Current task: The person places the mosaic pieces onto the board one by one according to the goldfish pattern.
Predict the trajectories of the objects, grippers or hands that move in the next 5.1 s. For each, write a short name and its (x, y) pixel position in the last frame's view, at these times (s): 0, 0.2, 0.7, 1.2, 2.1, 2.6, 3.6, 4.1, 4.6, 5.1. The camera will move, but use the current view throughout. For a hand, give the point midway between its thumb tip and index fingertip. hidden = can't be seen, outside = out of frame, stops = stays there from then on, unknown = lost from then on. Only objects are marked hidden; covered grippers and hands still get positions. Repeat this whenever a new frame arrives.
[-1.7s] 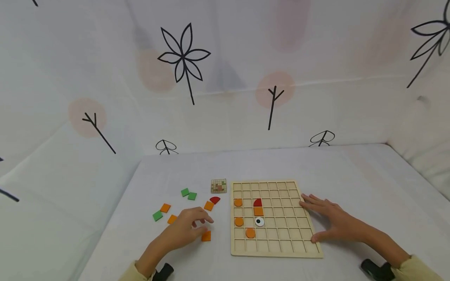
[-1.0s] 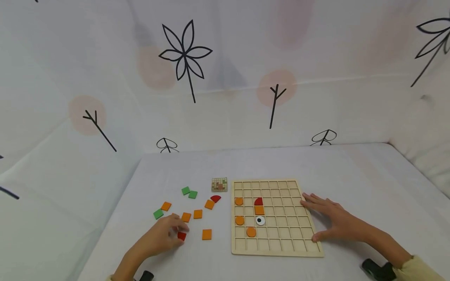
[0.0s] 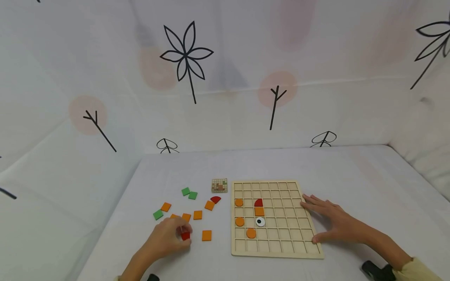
red quarter-circle tile: (186, 235) (187, 233) (202, 227) (222, 224) (254, 230) (262, 231) stops
left hand: (198, 239) (200, 236) (214, 230) (234, 226) (266, 234) (274, 236) (274, 235) (266, 228) (246, 226) (224, 236)

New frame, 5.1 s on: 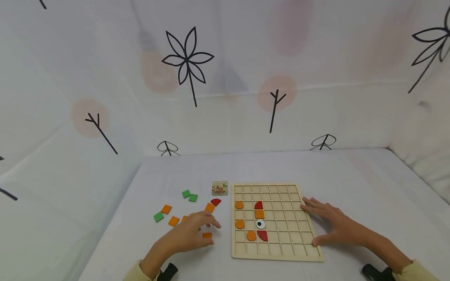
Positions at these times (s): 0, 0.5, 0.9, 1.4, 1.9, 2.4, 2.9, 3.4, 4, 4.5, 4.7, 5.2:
orange square tile: (207, 236) (207, 236) (209, 237) (210, 235) (226, 230) (245, 230) (261, 231) (271, 235) stops
left hand: (224, 238) (211, 240) (217, 240) (219, 238) (234, 234) (254, 233) (270, 234) (279, 237) (282, 239) (271, 233) (258, 227) (227, 223)

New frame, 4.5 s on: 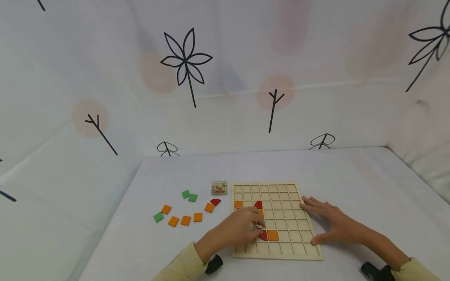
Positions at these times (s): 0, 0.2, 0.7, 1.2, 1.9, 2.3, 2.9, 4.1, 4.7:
orange square tile: (174, 222) (174, 222) (174, 222) (174, 222) (174, 222) (175, 224) (180, 220) (239, 224) (260, 226)
left hand: (270, 232) (258, 227) (227, 223) (197, 222) (183, 226) (183, 227) (189, 222) (248, 228) (270, 231)

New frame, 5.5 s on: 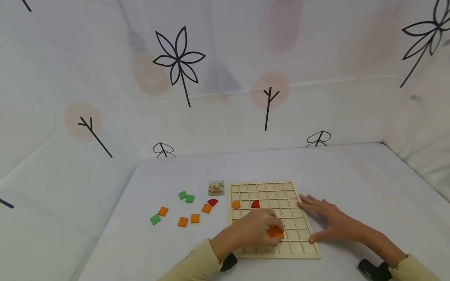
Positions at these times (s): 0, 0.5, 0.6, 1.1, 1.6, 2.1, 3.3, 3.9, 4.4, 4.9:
orange square tile: (183, 222) (183, 222) (183, 222) (183, 222) (183, 222) (183, 222) (183, 222) (183, 222) (184, 221) (195, 217)
left hand: (289, 237) (292, 237) (291, 238) (293, 237) (283, 236) (256, 230) (196, 222) (191, 224) (192, 222) (204, 220)

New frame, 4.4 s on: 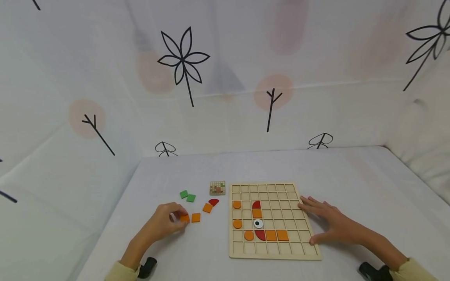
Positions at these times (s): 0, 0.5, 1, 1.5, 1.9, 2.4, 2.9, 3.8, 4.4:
orange square tile: (185, 219) (196, 216) (215, 214) (237, 219) (252, 220) (265, 223) (270, 224) stops
left hand: (193, 221) (205, 219) (223, 218) (247, 222) (261, 223) (275, 227) (279, 227) (273, 224) (248, 221)

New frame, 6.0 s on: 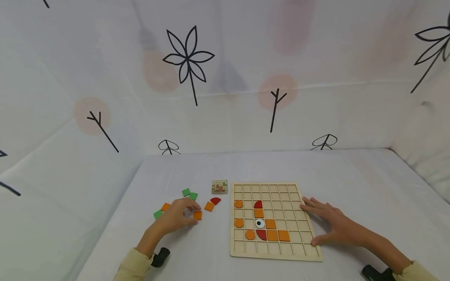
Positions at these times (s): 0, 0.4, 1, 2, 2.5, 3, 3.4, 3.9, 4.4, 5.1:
orange square tile: (198, 215) (198, 216) (198, 214) (234, 210) (258, 212) (273, 220) (282, 225) stops
left hand: (206, 218) (206, 218) (207, 217) (244, 213) (266, 216) (283, 223) (292, 228) (293, 230) (279, 221) (233, 212)

